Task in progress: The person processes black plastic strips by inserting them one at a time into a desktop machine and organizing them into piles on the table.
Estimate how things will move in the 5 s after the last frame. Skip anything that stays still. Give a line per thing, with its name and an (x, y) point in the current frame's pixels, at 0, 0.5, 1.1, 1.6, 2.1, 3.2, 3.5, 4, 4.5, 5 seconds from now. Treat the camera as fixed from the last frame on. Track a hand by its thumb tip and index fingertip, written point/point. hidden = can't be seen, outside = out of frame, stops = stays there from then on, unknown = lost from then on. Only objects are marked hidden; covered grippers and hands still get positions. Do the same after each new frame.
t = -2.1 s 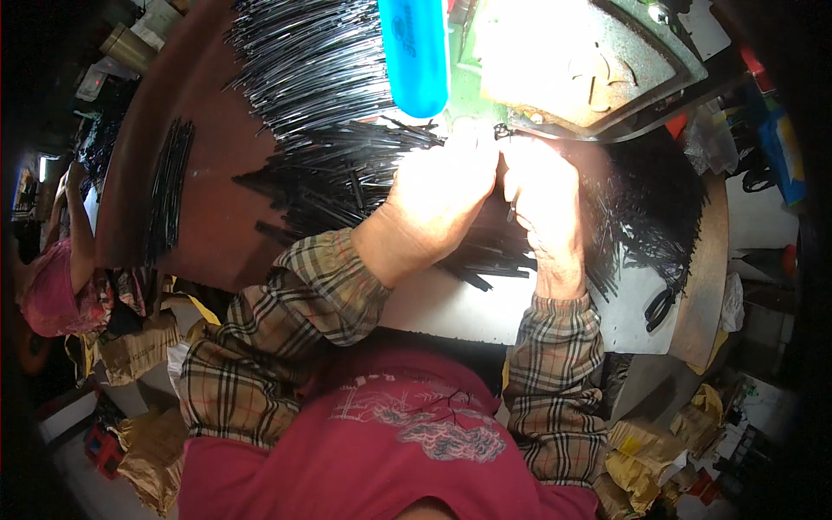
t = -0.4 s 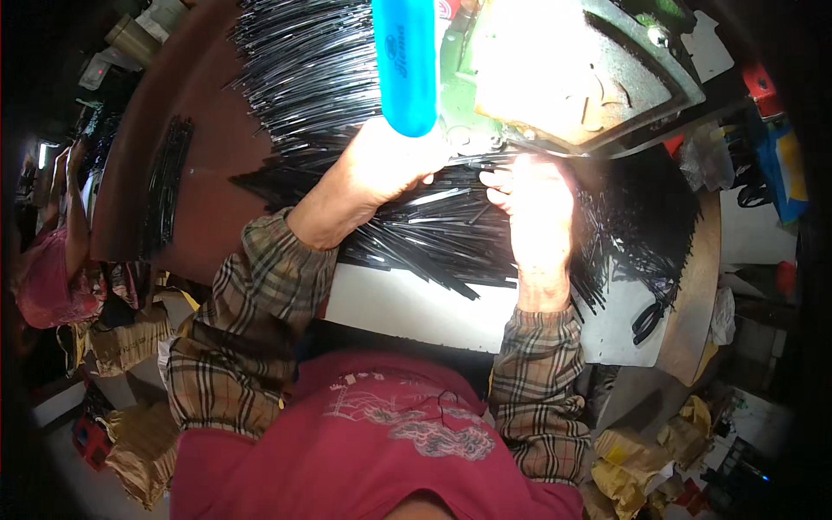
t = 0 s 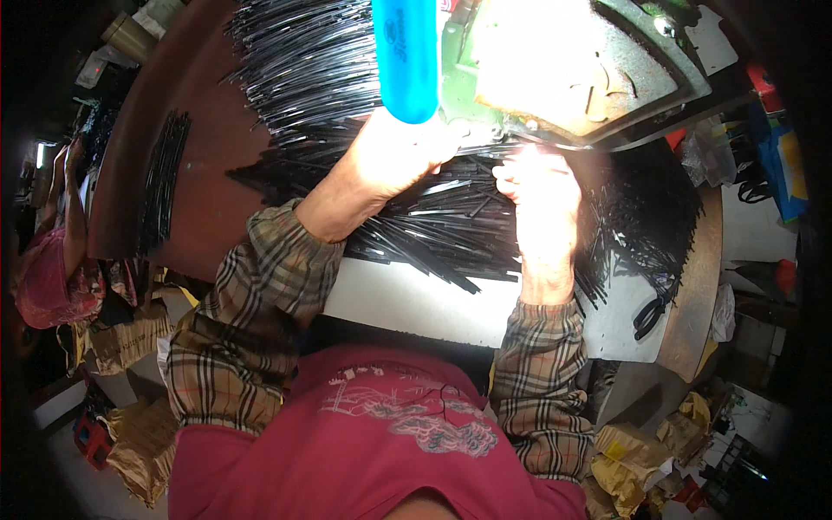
forked black plastic strip: (478, 149) (477, 150) (483, 150) (478, 147) (482, 149) (409, 252) (405, 253) (439, 233) (433, 217) (442, 210)
left hand: (469, 136)/(465, 142) (472, 134)/(465, 144) (469, 126)/(465, 128) (472, 106)/(456, 127) (482, 112)/(461, 131) (413, 212)/(426, 182) (428, 209)/(438, 187) (474, 195)/(477, 166) (473, 183)/(476, 146) (487, 175)/(491, 149)
right hand: (537, 156)/(529, 159) (538, 155)/(531, 159) (543, 145)/(543, 143) (546, 149)/(543, 143) (542, 151)/(541, 142) (612, 246)/(618, 241) (626, 248)/(628, 247) (609, 214)/(609, 204) (486, 169)/(478, 168) (492, 165)/(484, 163)

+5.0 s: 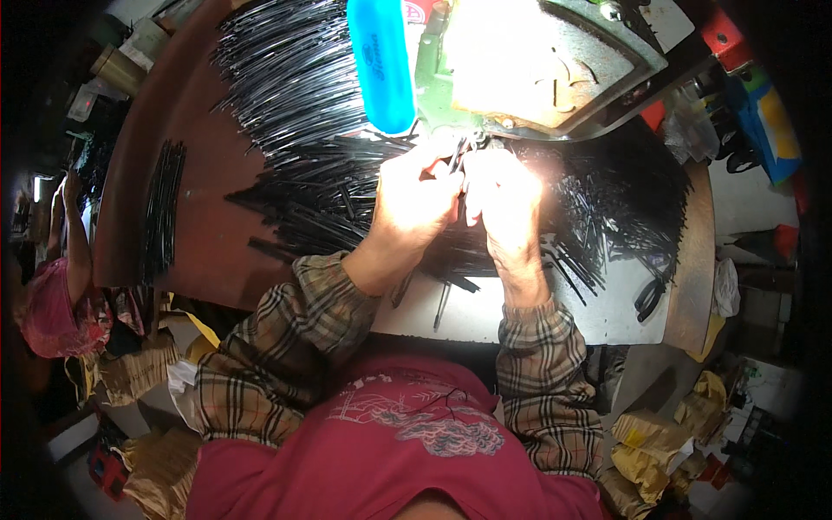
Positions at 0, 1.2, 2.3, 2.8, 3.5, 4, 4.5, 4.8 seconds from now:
forked black plastic strip: (433, 214) (434, 213) (441, 196) (442, 198) (450, 221) (284, 211) (185, 213) (185, 213)
left hand: (472, 176)/(474, 152) (451, 219)/(456, 210) (451, 212)/(457, 208) (456, 211)/(467, 212) (453, 212)/(470, 220) (212, 212)/(207, 193) (320, 256)/(311, 248) (317, 262)/(308, 248)
right hand: (476, 167)/(469, 166) (494, 149)/(482, 157) (491, 149)/(481, 143) (498, 152)/(479, 151) (498, 166)/(484, 166) (484, 171)/(470, 166) (427, 271)/(438, 269) (540, 281)/(546, 281)

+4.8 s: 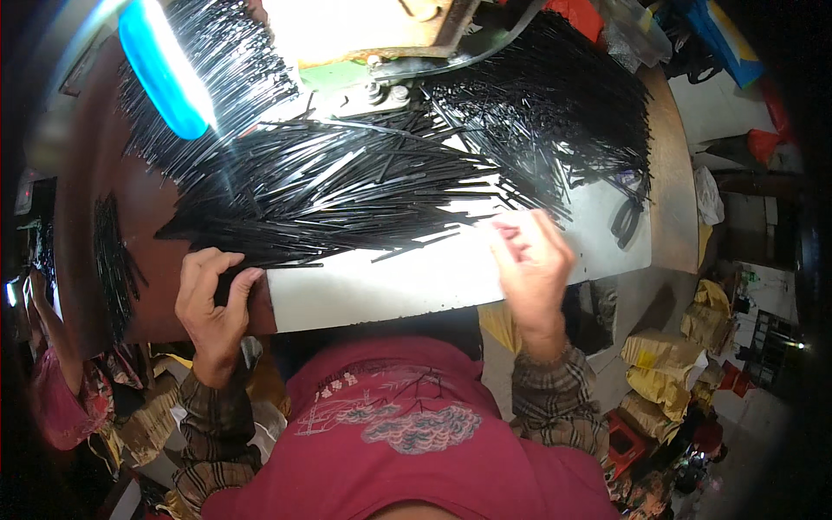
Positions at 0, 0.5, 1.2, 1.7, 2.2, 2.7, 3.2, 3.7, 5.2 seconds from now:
short black plastic strip: hidden (517, 240) (397, 203) (403, 161) (411, 148) (402, 115) (389, 95) (386, 96) hidden
forked black plastic strip: hidden hidden hidden hidden hidden hidden (339, 123) (346, 122) (353, 105)
left hand: (250, 271)/(235, 260) (357, 251)/(350, 244) (350, 223)/(348, 202) (286, 155)/(281, 143) (269, 130)/(278, 110) (273, 128)/(280, 106) (331, 130)/(345, 111) (346, 131)/(352, 110) (340, 141)/(358, 101)
right hand: (493, 228)/(500, 227) (494, 239)/(508, 234) (398, 229)/(399, 224) (370, 194)/(362, 185) (380, 171)/(370, 162) (385, 145)/(374, 137) (395, 126)/(385, 118) (393, 120)/(384, 109) (403, 104)/(385, 103)

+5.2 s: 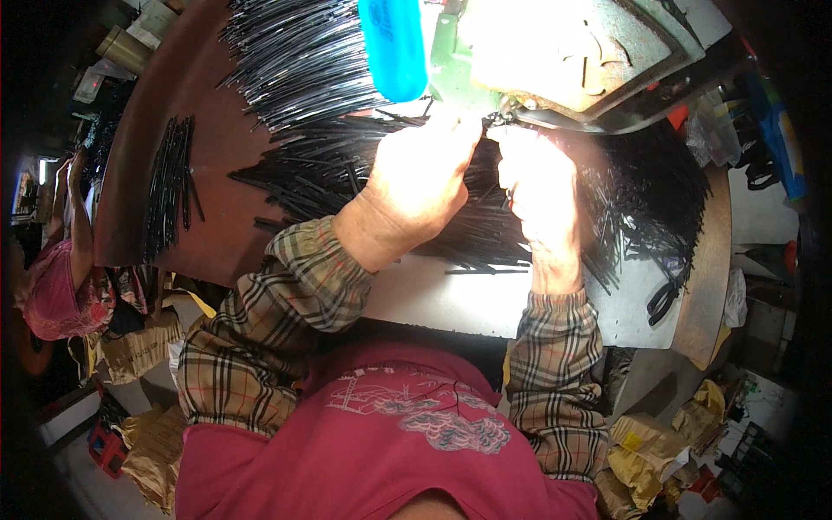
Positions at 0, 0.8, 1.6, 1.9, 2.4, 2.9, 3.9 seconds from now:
left hand: (458, 157)/(488, 130) (455, 141)/(458, 140) (459, 133)/(459, 139) (463, 129)/(454, 148) (461, 111)/(476, 110) (468, 103)/(487, 108) (472, 95)/(471, 117)
right hand: (519, 145)/(503, 138) (539, 147)/(521, 147) (546, 150)/(531, 147) (536, 149)/(525, 150) (535, 137)/(537, 132) (548, 144)/(547, 135) (548, 141)/(546, 136)

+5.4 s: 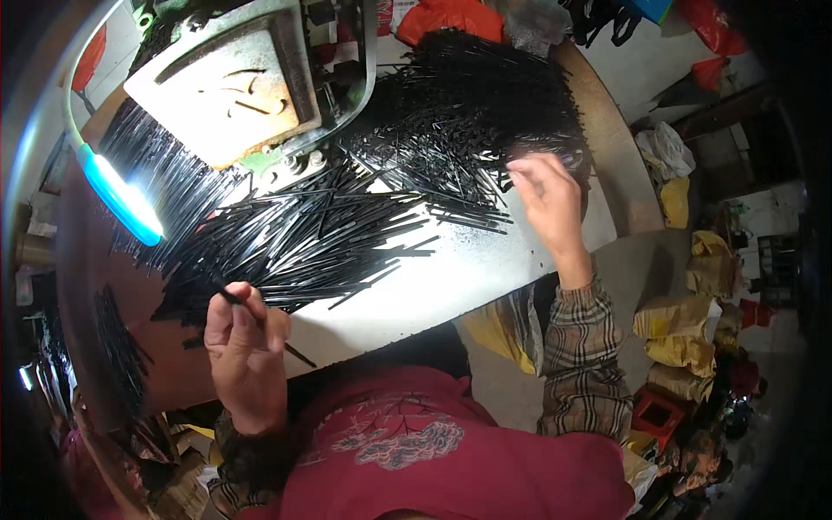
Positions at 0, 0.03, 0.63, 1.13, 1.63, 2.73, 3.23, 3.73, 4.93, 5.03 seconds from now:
forked black plastic strip: (254, 315) (255, 316) (282, 288) (284, 264) (286, 263) (292, 248) (289, 240) (285, 251) (269, 254) (266, 257)
thin black plastic strip: hidden hidden hidden (347, 257) (321, 269) (331, 258) (335, 250) (332, 256) stops
left hand: (231, 315)/(240, 290) (239, 309)/(247, 284) (285, 270)/(281, 227) (292, 229)/(287, 196) (297, 223)/(291, 184) (300, 209)/(292, 169) (299, 196)/(302, 164) (287, 212)/(296, 185) (284, 261)/(287, 265) (276, 264)/(282, 267)
right hand: (515, 174)/(516, 162) (511, 173)/(511, 161) (489, 147)/(488, 133) (310, 204)/(306, 201) (302, 199)/(298, 197) (307, 180)/(299, 182) (312, 169)/(303, 175) (304, 166)/(301, 183) (320, 188)/(308, 181) (324, 188)/(308, 183)

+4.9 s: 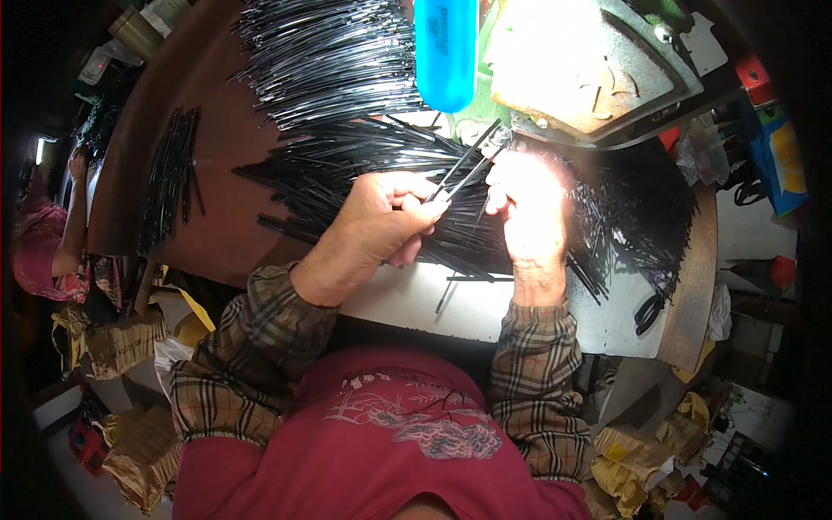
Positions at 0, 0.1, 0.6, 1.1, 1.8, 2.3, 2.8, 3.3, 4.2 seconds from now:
forked black plastic strip: (435, 195) (432, 195) (424, 199) (448, 197) (463, 196) (462, 193) hidden hidden hidden
left hand: (449, 211)/(443, 215) (441, 209)/(438, 214) (431, 213)/(428, 216) (464, 211)/(467, 208) (477, 209)/(484, 204) (474, 208)/(485, 203) (292, 181)/(305, 162) (175, 188)/(180, 151) (357, 233)/(359, 158)
right hand: (517, 175)/(502, 158) (520, 177)/(501, 160) (515, 181)/(491, 161) (501, 156)/(487, 146) (528, 160)/(501, 147) (523, 156)/(501, 146) (493, 168)/(474, 160) (404, 263)/(418, 205) (401, 256)/(439, 172)

